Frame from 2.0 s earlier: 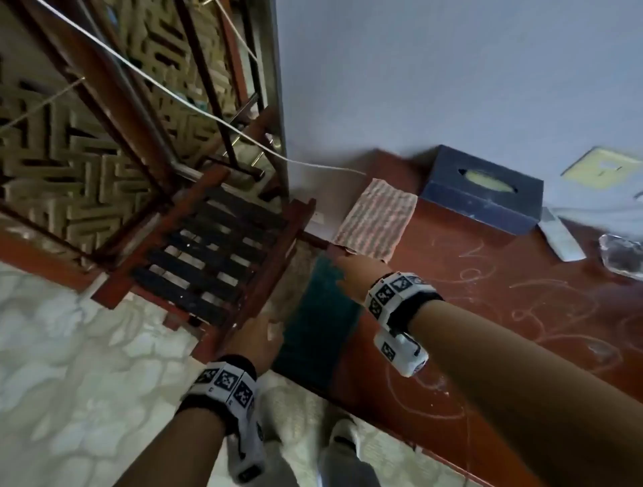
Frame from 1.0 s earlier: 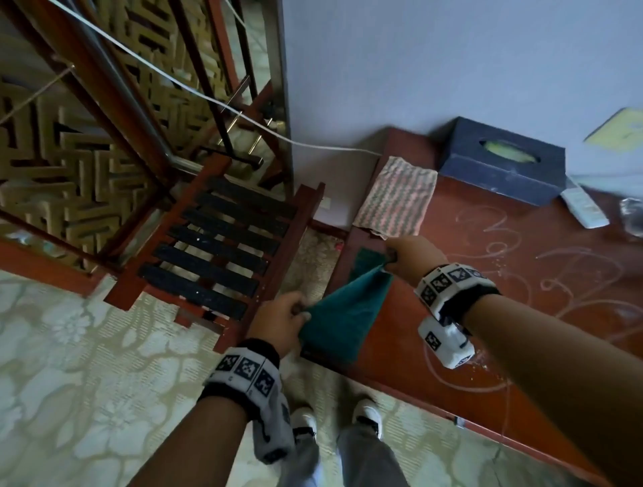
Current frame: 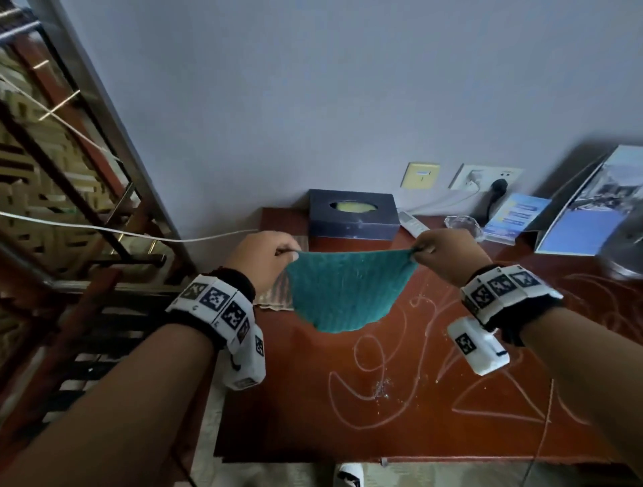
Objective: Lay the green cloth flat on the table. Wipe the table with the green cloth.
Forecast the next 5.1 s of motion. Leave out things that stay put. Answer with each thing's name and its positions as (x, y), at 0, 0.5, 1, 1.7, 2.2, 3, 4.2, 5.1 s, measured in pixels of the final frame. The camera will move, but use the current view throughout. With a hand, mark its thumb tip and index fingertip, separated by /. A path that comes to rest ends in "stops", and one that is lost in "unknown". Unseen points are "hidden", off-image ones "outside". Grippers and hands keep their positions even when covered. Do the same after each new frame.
green cloth: (352, 286) (368, 218) (359, 253) (354, 264) (354, 260) (350, 273) (356, 297) (350, 297)
left hand: (295, 252)/(299, 254) (318, 197)/(326, 200) (320, 253)/(325, 256) (311, 323)/(317, 305) (319, 341)/(313, 311) (318, 339)/(314, 310) (322, 345)/(315, 318) (325, 344)/(314, 314)
right hand: (416, 255)/(411, 252) (422, 203)/(413, 203) (405, 261)/(400, 262) (357, 266)/(355, 250) (328, 271)/(338, 251) (323, 287)/(332, 261) (327, 320)/(332, 286) (322, 297)/(326, 275)

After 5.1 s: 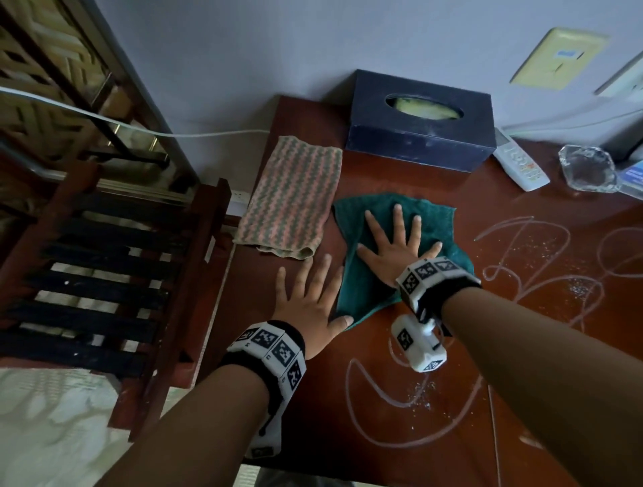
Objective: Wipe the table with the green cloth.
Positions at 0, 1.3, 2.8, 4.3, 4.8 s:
green cloth: (396, 251) (397, 286) (387, 369) (393, 412) (426, 423)
left hand: (350, 314)/(339, 268) (313, 347)/(305, 303) (307, 350)/(305, 304) (315, 348)/(306, 304) (318, 344)/(307, 301)
right hand: (354, 245)/(364, 213) (331, 304)/(351, 261) (348, 399)/(350, 337) (356, 459)/(350, 398) (396, 432)/(409, 379)

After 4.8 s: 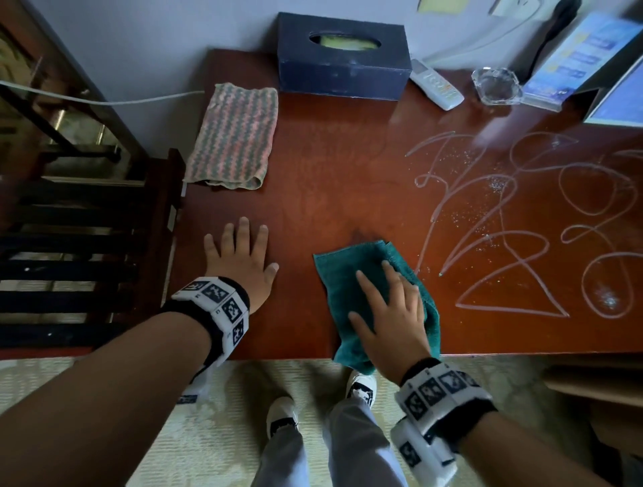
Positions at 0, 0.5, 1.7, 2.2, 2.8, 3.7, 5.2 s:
green cloth: (374, 299) (385, 295) (397, 220) (388, 171) (389, 166) (393, 147) (437, 141)
left hand: (274, 257)/(261, 223) (318, 214)/(317, 181) (348, 209)/(345, 177) (351, 208)/(346, 176) (356, 197)/(343, 172) (354, 205)/(347, 177) (389, 212)/(382, 180)
right hand: (349, 310)/(357, 270) (354, 314)/(356, 270) (364, 219)/(359, 187) (355, 162)/(363, 137) (374, 190)/(364, 147) (366, 150)/(380, 115) (405, 147)/(420, 120)

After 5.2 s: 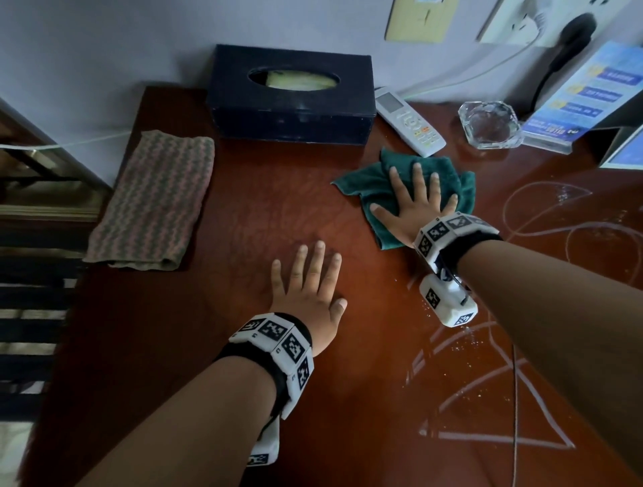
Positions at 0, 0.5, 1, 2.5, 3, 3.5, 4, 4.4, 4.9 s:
green cloth: (410, 197) (416, 238) (418, 266) (429, 341) (442, 386) (436, 419) (437, 418) (440, 437) (478, 442)
left hand: (342, 295)/(335, 253) (342, 295)/(335, 252) (342, 294)/(334, 252) (353, 352)/(337, 311) (351, 353)/(337, 308) (356, 356)/(339, 309) stops
right hand: (370, 205)/(391, 170) (368, 252)/(399, 209) (369, 280)/(400, 233) (375, 338)/(397, 291) (393, 414)/(394, 346) (406, 479)/(387, 402) (391, 404)/(403, 345) (386, 453)/(379, 393) (427, 471)/(414, 412)

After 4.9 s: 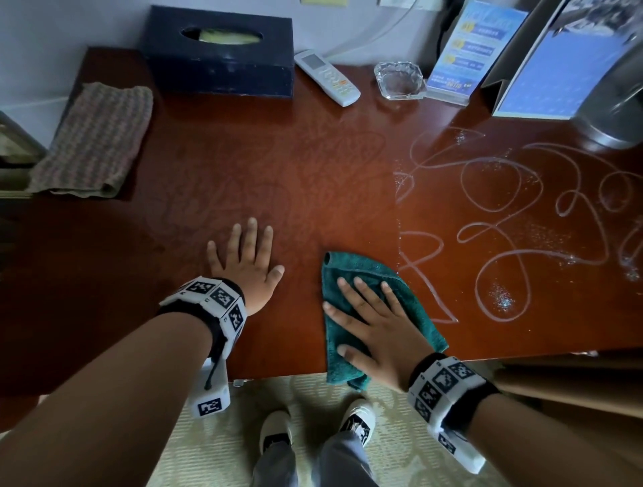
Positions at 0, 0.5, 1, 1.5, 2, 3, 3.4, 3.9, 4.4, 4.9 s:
green cloth: (376, 315) (399, 313) (398, 310) (407, 281) (405, 253) (388, 193) (383, 160) (388, 153) (390, 150) (399, 148)
left hand: (280, 261)/(266, 226) (281, 259)/(266, 225) (314, 220)/(300, 189) (345, 203)/(335, 175) stops
right hand: (335, 343)/(325, 299) (360, 335)/(363, 284) (369, 332)/(359, 285) (375, 295)/(364, 252) (375, 256)/(363, 221) (353, 193)/(356, 156) (349, 155)/(362, 124) (374, 156)/(375, 123) (367, 150)/(366, 120) (370, 151)/(384, 116)

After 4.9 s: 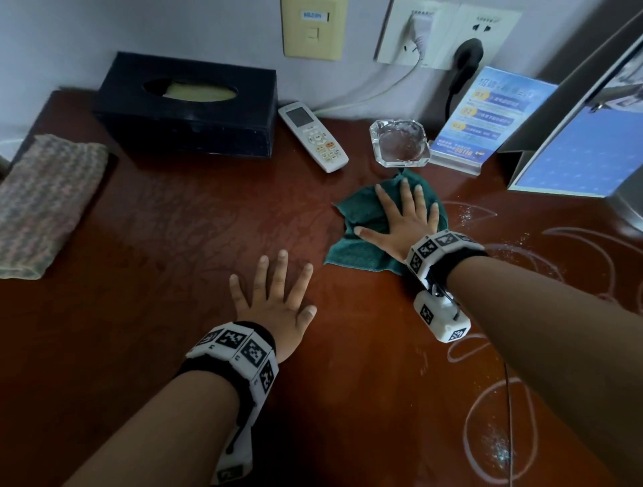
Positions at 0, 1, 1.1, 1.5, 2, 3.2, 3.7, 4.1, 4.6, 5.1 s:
green cloth: (390, 225) (405, 292) (404, 298) (405, 323) (417, 378) (432, 472) (473, 477) outside (511, 471) (505, 445)
left hand: (314, 302)/(307, 264) (313, 300)/(306, 261) (312, 300)/(305, 260) (314, 296)/(303, 257) (354, 341)/(343, 297) (357, 338)/(344, 296) (358, 338)/(344, 297) (358, 338)/(345, 296) (359, 322)/(344, 298) (424, 290)/(411, 251)
right hand: (354, 228)/(375, 184) (368, 291)/(401, 247) (366, 298)/(401, 254) (367, 318)/(402, 274) (376, 380)/(404, 322) (385, 469)/(405, 402) outside/(418, 433) outside/(449, 426) (465, 480)/(452, 418) (460, 456)/(446, 389)

